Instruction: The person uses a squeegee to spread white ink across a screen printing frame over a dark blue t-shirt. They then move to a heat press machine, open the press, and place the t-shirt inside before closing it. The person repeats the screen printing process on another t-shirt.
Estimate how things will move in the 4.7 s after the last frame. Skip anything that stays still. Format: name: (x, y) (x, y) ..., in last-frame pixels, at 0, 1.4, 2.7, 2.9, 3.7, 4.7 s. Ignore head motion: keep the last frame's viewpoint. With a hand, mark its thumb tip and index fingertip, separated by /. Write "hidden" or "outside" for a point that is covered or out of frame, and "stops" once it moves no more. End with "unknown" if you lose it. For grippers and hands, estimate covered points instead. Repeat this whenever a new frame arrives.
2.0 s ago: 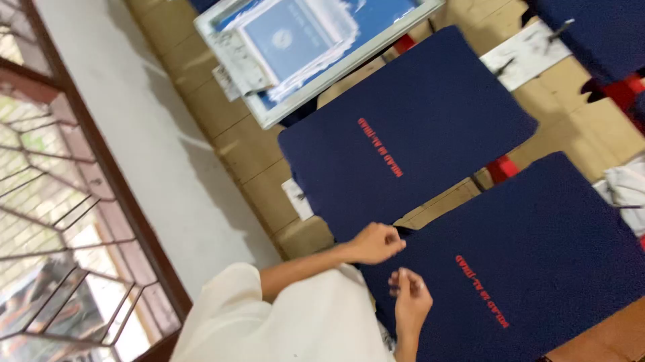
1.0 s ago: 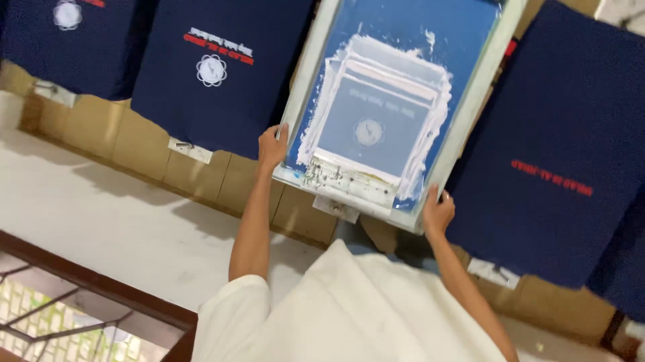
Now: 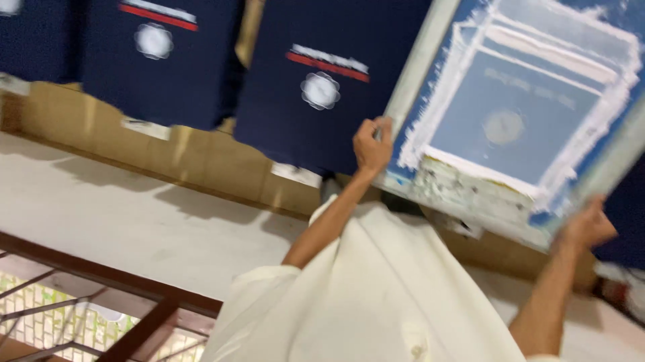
blue screen printing frame: (524, 90) (441, 75) stops
metal squeegee: (474, 195) (474, 195) (412, 157) (421, 135) (409, 163) (419, 132)
left hand: (387, 121)/(383, 132) (327, 111)/(330, 117) (368, 154)/(380, 144) (366, 130)/(382, 124) (375, 156)/(381, 153) (384, 123)/(386, 126)
right hand: (596, 195)/(593, 206) (505, 164)/(491, 186) (445, 172)/(439, 160) (452, 157)/(451, 148) (438, 172)/(435, 163) (445, 136)/(444, 138)

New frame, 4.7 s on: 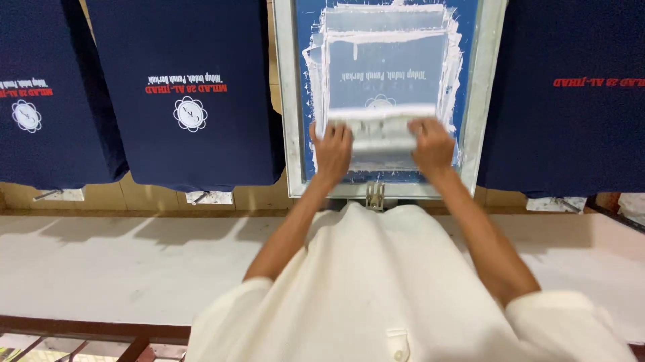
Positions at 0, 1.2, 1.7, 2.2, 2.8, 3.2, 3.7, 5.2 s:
metal squeegee: (383, 134) (386, 40) (384, 141) (380, 182) (384, 88) (381, 148) (384, 142) (377, 187)
left hand: (346, 132)/(348, 135) (332, 55)/(341, 48) (332, 143)/(346, 136) (348, 179)/(348, 182) (329, 95)/(343, 79) (348, 145)/(347, 148) (344, 140)/(347, 140) (351, 213)/(345, 195)
right hand: (415, 126)/(414, 128) (429, 61)/(427, 38) (424, 151)/(422, 137) (408, 177)/(406, 178) (432, 102)/(424, 84) (411, 141)/(410, 144) (424, 148)/(421, 137) (406, 220)/(406, 191)

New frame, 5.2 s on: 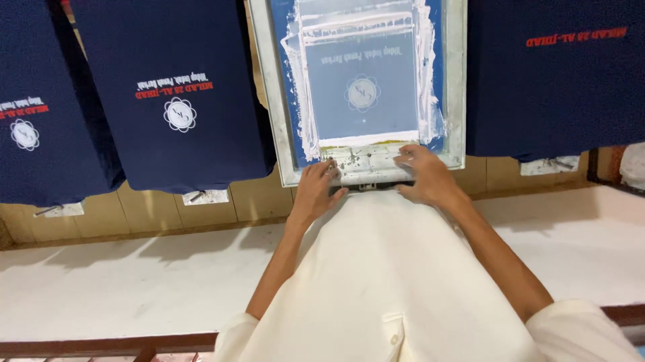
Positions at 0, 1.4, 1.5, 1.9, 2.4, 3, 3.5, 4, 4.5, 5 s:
blue screen printing frame: (358, 55) (360, 62) (358, 62) (360, 73) (361, 73) (360, 42) (355, 42) stops
metal squeegee: (369, 163) (368, 159) (368, 159) (368, 159) (368, 159) (368, 159) (368, 159) (368, 159) (361, 137) (437, 61)
left hand: (346, 191)/(338, 174) (275, 139)/(282, 146) (273, 140)/(278, 144) (275, 137)/(281, 140) (272, 137)/(278, 143) (274, 137)/(278, 141) (275, 138)/(278, 143) (324, 165)/(311, 145) (327, 141)/(337, 130) (309, 124)/(298, 109)
right hand: (401, 190)/(398, 162) (469, 110)/(468, 135) (466, 109)/(464, 137) (468, 106)/(462, 133) (471, 104)/(465, 131) (463, 104)/(459, 134) (459, 107)/(454, 135) (403, 157)/(413, 131) (393, 148)/(385, 135) (427, 102)/(439, 103)

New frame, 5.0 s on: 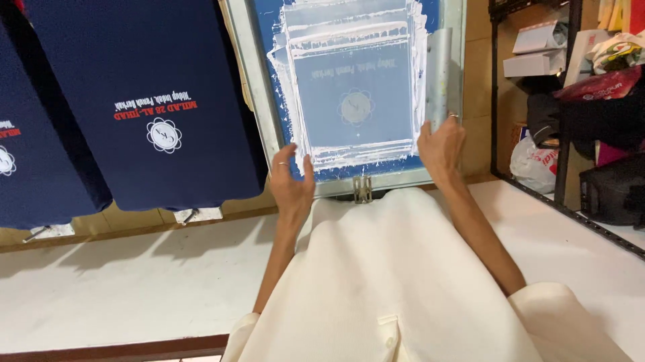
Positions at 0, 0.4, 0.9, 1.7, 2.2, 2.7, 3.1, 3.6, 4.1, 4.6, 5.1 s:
metal squeegee: (438, 80) (420, 82) (361, 39) (364, 164) (366, 161) (360, 95) (361, 141) (362, 153) (358, 101) (354, 51) (365, 171)
left hand: (307, 157)/(295, 145) (315, 159)/(305, 148) (327, 48)/(337, 10) (331, 165)/(333, 161) (336, 162)/(337, 158) (312, 105)/(319, 93) (330, 144)/(331, 143) (328, 160)/(330, 157) (330, 105)/(326, 105) (298, 61)/(313, 47) (333, 172)/(335, 171)
right hand: (427, 124)/(440, 123) (413, 129)/(426, 121) (393, 44)/(386, 29) (390, 156)/(390, 153) (396, 152)/(391, 149) (404, 92)/(392, 79) (389, 130)/(388, 135) (399, 145)/(394, 147) (386, 88)/(387, 93) (397, 59)/(383, 42) (394, 163)/(390, 160)

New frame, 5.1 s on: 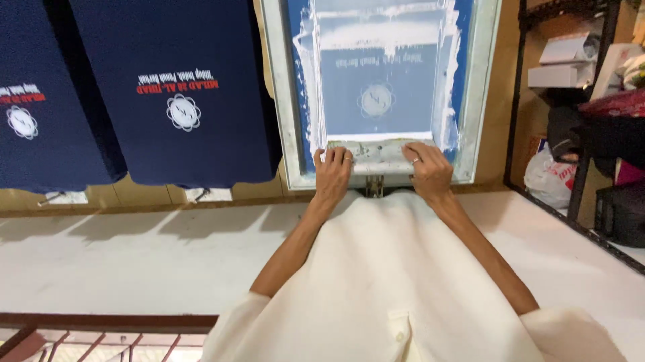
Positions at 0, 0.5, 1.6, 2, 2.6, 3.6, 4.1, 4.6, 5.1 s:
metal squeegee: (380, 157) (379, 98) (383, 59) (383, 156) (386, 178) (453, 168) hidden hidden hidden
left hand: (346, 157)/(348, 155) (345, 97)/(346, 100) (344, 60)/(345, 60) (346, 156)/(349, 152) (400, 186)/(389, 168) outside outside outside unknown
right hand: (410, 153)/(405, 149) (415, 89)/(412, 94) (415, 56)/(413, 54) (418, 164)/(410, 148) (405, 187)/(415, 164) outside outside unknown

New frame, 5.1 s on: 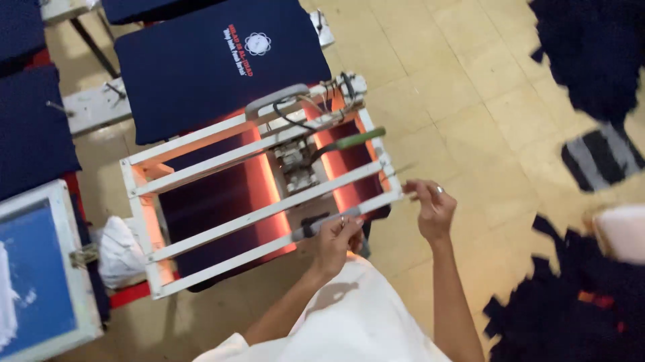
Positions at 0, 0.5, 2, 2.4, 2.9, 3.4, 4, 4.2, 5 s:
white metal-framed heat dryer: (264, 186) (264, 186) (308, 161) (309, 108) (253, 34) (240, 36) stops
left hand: (361, 221)/(362, 238) (368, 159)/(379, 169) (361, 186)/(374, 174) (362, 98)/(374, 83) (268, 29)/(267, 33) (253, 37)/(259, 40) (253, 35)/(255, 40) (274, 20)/(268, 35) (410, 40)/(419, 31)
right hand: (420, 182)/(408, 185) (449, 92)/(444, 85) (266, 69)/(285, 64) (250, 8)/outside outside outside outside outside (457, 11)/(446, 39)

